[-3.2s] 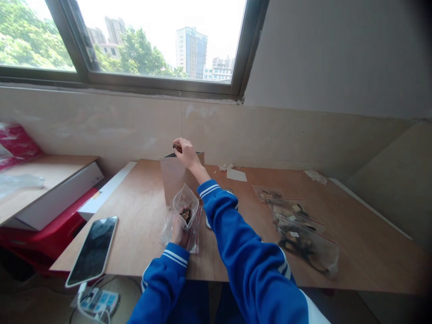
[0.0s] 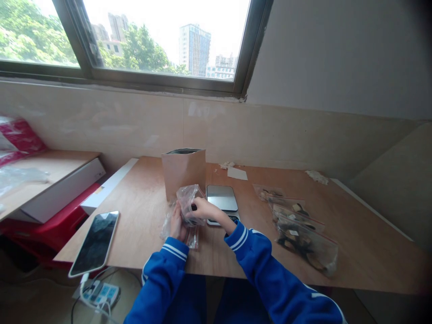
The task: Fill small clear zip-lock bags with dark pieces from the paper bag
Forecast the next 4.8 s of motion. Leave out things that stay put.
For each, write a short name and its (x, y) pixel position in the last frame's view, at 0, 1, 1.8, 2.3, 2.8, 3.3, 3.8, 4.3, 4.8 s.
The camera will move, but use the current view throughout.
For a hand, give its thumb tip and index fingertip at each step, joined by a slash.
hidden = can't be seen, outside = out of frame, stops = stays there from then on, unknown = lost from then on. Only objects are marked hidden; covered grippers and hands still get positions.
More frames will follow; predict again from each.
dark dried pieces: (194, 207) (197, 194) (194, 193) (195, 161) (190, 147) (192, 151) (192, 153) hidden hidden
right hand: (187, 216)/(184, 212) (193, 198)/(187, 194) (191, 197)/(188, 190) (194, 160)/(193, 154) (188, 148)/(183, 144) (187, 152)/(181, 151) (186, 153)/(178, 148) (186, 153)/(179, 152) (188, 211)/(188, 210)

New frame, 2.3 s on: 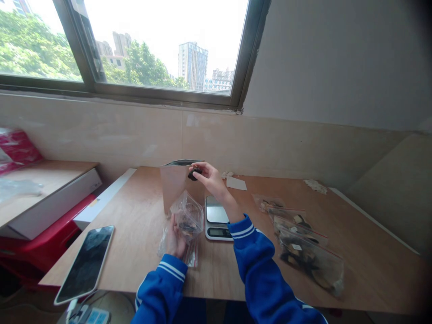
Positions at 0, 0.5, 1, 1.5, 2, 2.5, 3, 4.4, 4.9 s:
dark dried pieces: (194, 174) (189, 158) (191, 162) (191, 164) hidden hidden hidden hidden hidden
dark dried pieces: hidden hidden hidden hidden hidden hidden (187, 226) (193, 211) (185, 155)
right hand: (193, 172)/(192, 166) (187, 159)/(182, 155) (186, 164)/(180, 162) (185, 165)/(177, 160) (185, 165)/(178, 164) (187, 225)/(186, 224) (183, 237)/(181, 228) (193, 210)/(184, 208) (186, 157)/(181, 155)

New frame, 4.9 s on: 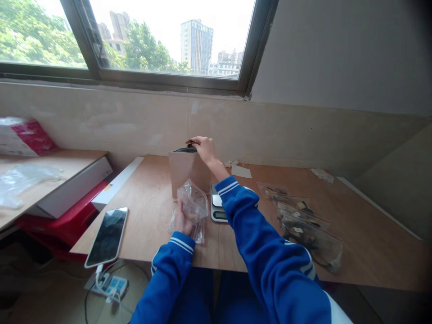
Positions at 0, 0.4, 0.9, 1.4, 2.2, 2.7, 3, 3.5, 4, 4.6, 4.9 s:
clear zip-lock bag: (193, 203) (192, 205) (190, 201) (190, 201) (190, 202) (191, 202) (192, 202) (220, 203) (199, 214) (203, 217) (198, 220)
left hand: (182, 200)/(190, 195) (182, 200)/(191, 194) (182, 200)/(191, 195) (182, 200)/(190, 194) (182, 199)/(191, 193) (182, 200)/(189, 194) (184, 200)/(190, 194) (199, 198)/(201, 196) (183, 201)/(184, 204) (196, 214)/(196, 203) (196, 215)/(196, 205)
right hand: (193, 145)/(188, 143) (189, 151)/(190, 153) (179, 136)/(182, 147) (193, 177)/(193, 187) (194, 212)/(194, 210) (188, 146)/(188, 148) (196, 150)/(193, 151) (218, 185)/(213, 193) (225, 203)/(220, 206) (287, 227)/(284, 225) (287, 238)/(299, 233)

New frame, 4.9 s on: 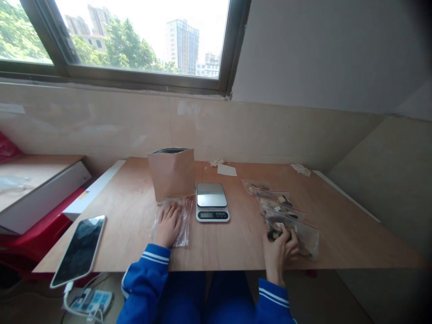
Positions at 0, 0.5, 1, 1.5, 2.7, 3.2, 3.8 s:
clear zip-lock bag of dark and tan slices: (294, 235) (284, 231) (208, 240) (204, 242) (197, 221) (199, 217) (204, 214)
left hand: (180, 216)/(181, 206) (178, 216)/(181, 209) (206, 223)/(208, 216) (202, 225)/(200, 231) (195, 208)/(196, 211) (200, 212)/(200, 220) (182, 209)/(183, 222)
right hand: (268, 231)/(279, 226) (280, 230)/(282, 227) (221, 224)/(223, 224) (214, 220)/(215, 220) (200, 223)/(199, 221) (204, 216)/(201, 216) (225, 206)/(226, 208)

